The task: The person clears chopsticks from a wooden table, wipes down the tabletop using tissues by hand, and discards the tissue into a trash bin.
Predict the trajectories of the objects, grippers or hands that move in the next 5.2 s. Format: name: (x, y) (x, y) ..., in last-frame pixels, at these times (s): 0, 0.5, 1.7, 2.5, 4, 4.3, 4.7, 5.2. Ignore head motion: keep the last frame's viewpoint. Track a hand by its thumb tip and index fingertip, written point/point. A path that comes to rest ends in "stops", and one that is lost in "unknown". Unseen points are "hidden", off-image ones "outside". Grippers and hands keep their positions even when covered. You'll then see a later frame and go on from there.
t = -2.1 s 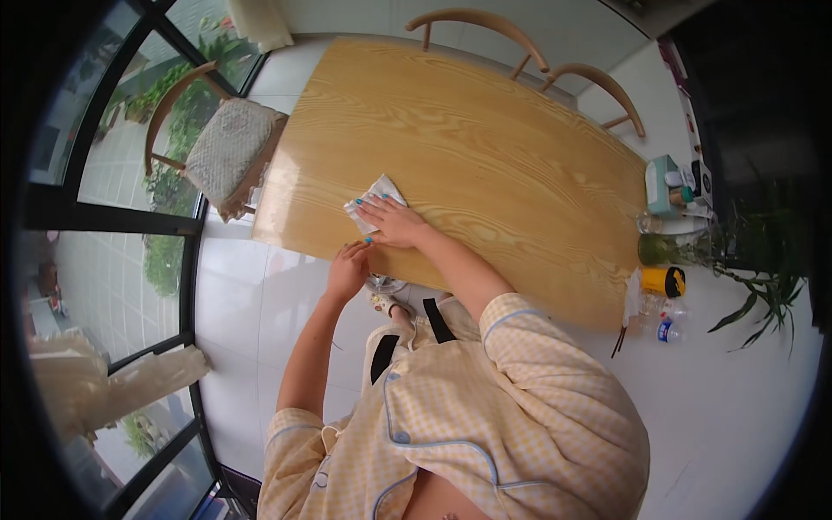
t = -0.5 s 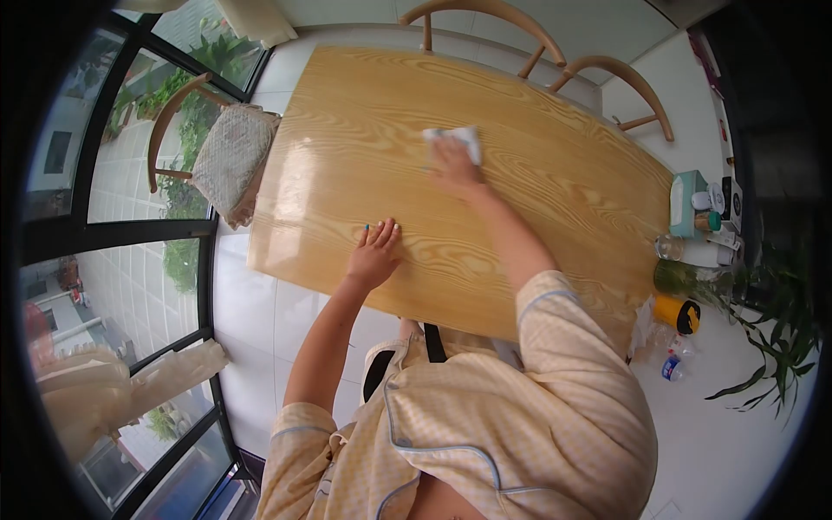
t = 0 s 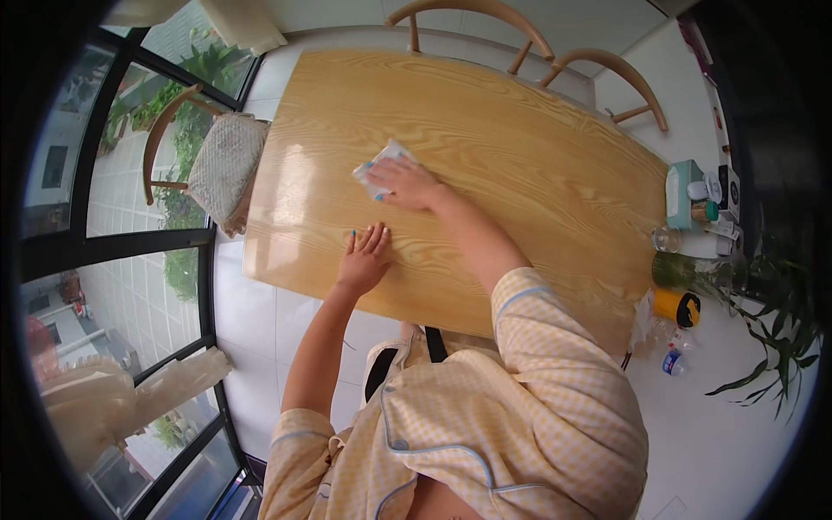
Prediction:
white tissue: (383, 168) (581, 179) (343, 172) (589, 170) (498, 74) (607, 136) (597, 128) (375, 73)
left hand: (388, 265)/(385, 230) (385, 265)/(385, 230) (386, 266)/(385, 232) (385, 254)/(385, 225) (401, 218)/(400, 185) stops
right hand: (383, 198)/(368, 174) (564, 185)/(575, 168) (344, 203)/(326, 184) (569, 175)/(581, 158) (480, 85)/(487, 68) (587, 139)/(600, 128) (563, 118)/(586, 113) (346, 102)/(355, 73)

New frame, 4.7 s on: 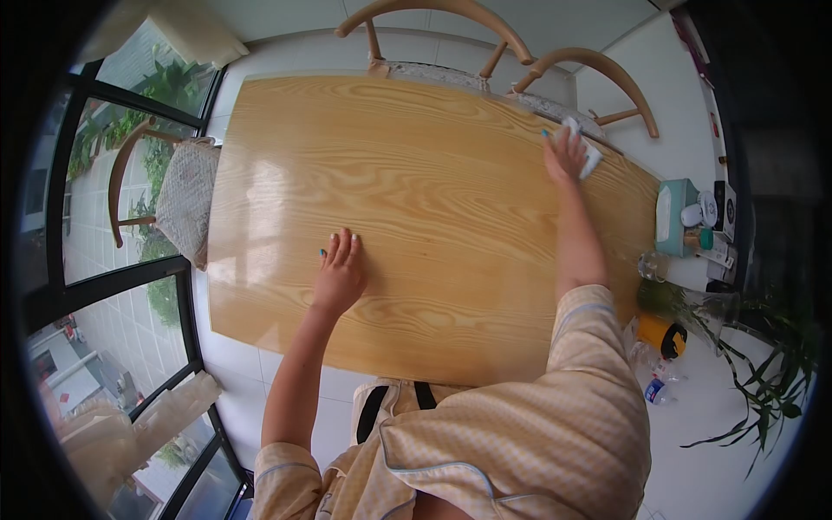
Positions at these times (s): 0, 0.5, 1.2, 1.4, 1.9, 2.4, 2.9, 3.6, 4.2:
white tissue: (581, 147) (319, 101) (297, 164) (409, 110) (546, 260) (380, 179) (274, 323) (450, 184) (366, 215)
left hand: (361, 272)/(355, 237) (364, 274)/(354, 237) (364, 274)/(356, 239) (361, 271)/(355, 236) (364, 274)/(353, 236) (272, 337)/(260, 320) (255, 354)/(241, 345) (273, 342)/(267, 329) (285, 365)/(270, 347)
right hand: (542, 137)/(569, 128) (290, 141)/(298, 103) (299, 198)/(282, 174) (389, 140)/(389, 108) (512, 266)/(534, 239) (344, 208)/(352, 167) (291, 362)/(265, 333) (424, 203)/(435, 172) (339, 241)/(342, 203)

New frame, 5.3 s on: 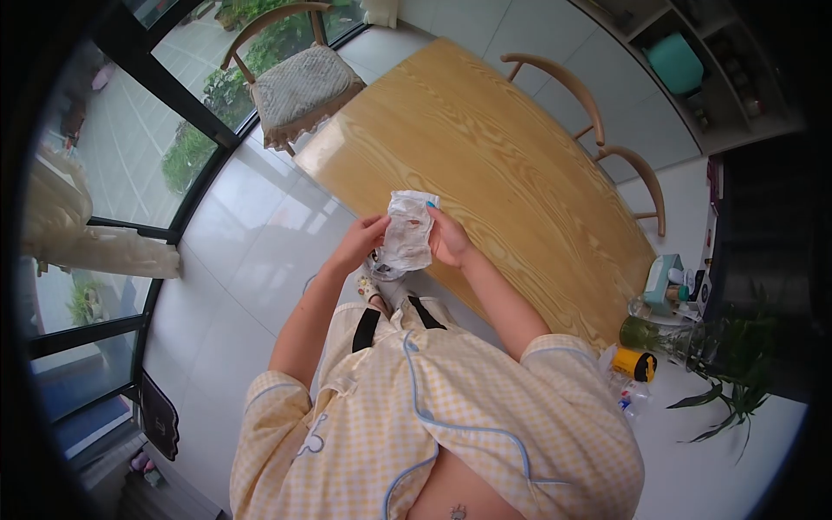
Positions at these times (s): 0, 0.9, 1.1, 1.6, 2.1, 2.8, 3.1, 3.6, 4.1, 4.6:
white tissue: (410, 230) (393, 228) (371, 210) (332, 165) (367, 186) (317, 146) (379, 192) (381, 199) (367, 188) (338, 125)
left hand: (384, 216)/(397, 222) (369, 202)/(386, 199) (358, 191)/(367, 185) (335, 199)/(339, 181) (379, 238)/(385, 197) (347, 181)/(333, 147) (386, 244)/(392, 200) (371, 193)/(366, 190) (379, 233)/(392, 199) (354, 148)/(355, 118)
right hand: (429, 206)/(407, 206) (418, 212)/(404, 203) (396, 195)/(384, 192) (389, 191)/(398, 171) (387, 217)/(404, 191) (397, 213)/(403, 194) (424, 204)/(430, 208) (413, 216)/(417, 216) (417, 202)/(422, 197) (412, 199)/(447, 184)

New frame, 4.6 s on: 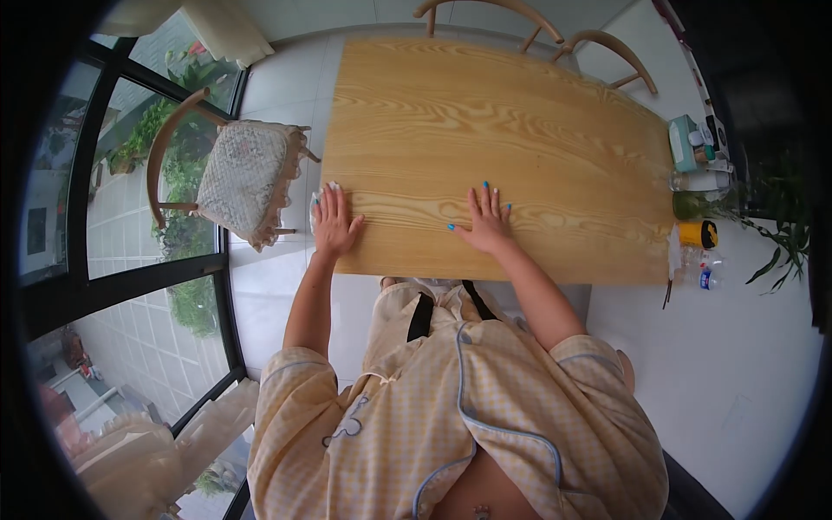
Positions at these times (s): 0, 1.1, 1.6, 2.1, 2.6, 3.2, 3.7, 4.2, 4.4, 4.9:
white tissue: (329, 207) (357, 185) (331, 249) (336, 151) (345, 118) (344, 172) (341, 160) (363, 77) (413, 86) (407, 192)
left hand: (363, 216)/(339, 187) (392, 187)/(376, 162) (366, 263)/(339, 234) (366, 172)/(355, 140) (379, 140)/(368, 107) (322, 182)/(321, 176) (379, 203)/(359, 169) (394, 100)/(375, 75) (436, 138)/(427, 103) (409, 243)/(410, 209)

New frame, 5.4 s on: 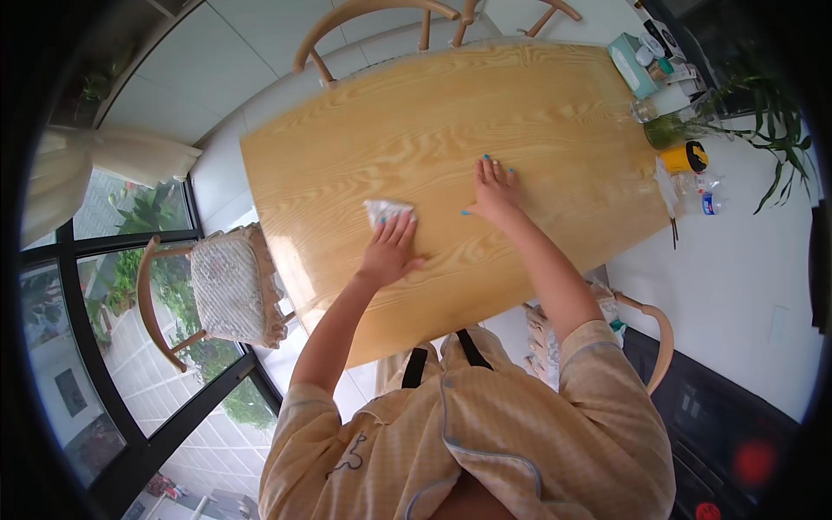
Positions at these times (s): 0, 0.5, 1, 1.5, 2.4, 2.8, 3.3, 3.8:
white tissue: (389, 214) (357, 152) (277, 269) (253, 142) (442, 68) (318, 93) (243, 139) (369, 224)
left hand: (420, 262)/(410, 220) (396, 186)/(374, 153) (326, 284)/(294, 265) (303, 125)/(267, 123) (478, 107)/(463, 78) (353, 100)/(330, 84) (277, 151)/(255, 137) (397, 270)/(389, 237)

